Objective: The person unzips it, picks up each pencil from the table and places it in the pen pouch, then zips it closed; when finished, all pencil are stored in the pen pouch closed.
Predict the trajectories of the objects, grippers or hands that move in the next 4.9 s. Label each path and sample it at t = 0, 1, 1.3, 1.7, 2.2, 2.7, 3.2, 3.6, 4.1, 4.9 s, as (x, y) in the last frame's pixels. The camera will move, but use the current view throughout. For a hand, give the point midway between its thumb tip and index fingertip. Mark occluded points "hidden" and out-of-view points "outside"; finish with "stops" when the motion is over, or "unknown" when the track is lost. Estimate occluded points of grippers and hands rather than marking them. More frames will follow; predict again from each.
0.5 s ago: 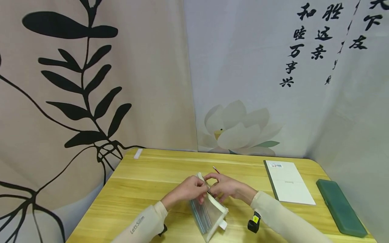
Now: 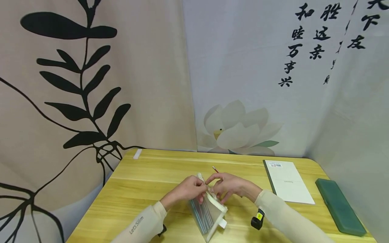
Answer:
red pencil: (217, 171) (217, 171) (217, 171) (232, 180) (233, 179) (233, 178) (227, 178) (221, 179) (214, 193) (208, 194)
right hand: (206, 187) (223, 175) (222, 177) (222, 179) (225, 180) (225, 179) (225, 179) (220, 179) (214, 190) (210, 192)

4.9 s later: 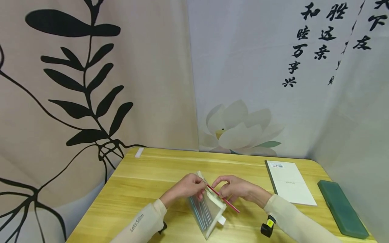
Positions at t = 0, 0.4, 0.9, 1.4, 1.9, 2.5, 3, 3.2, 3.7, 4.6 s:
red pencil: (222, 198) (218, 195) (214, 193) hidden hidden hidden hidden hidden hidden (207, 196)
left hand: (202, 189) (203, 190) (205, 190) (205, 189) (202, 189) (200, 188) (200, 190) (201, 190) (204, 190) (206, 168)
right hand: (212, 191) (207, 187) (206, 188) (205, 189) (209, 190) (208, 178) (206, 175) (208, 175) (212, 175) (210, 171)

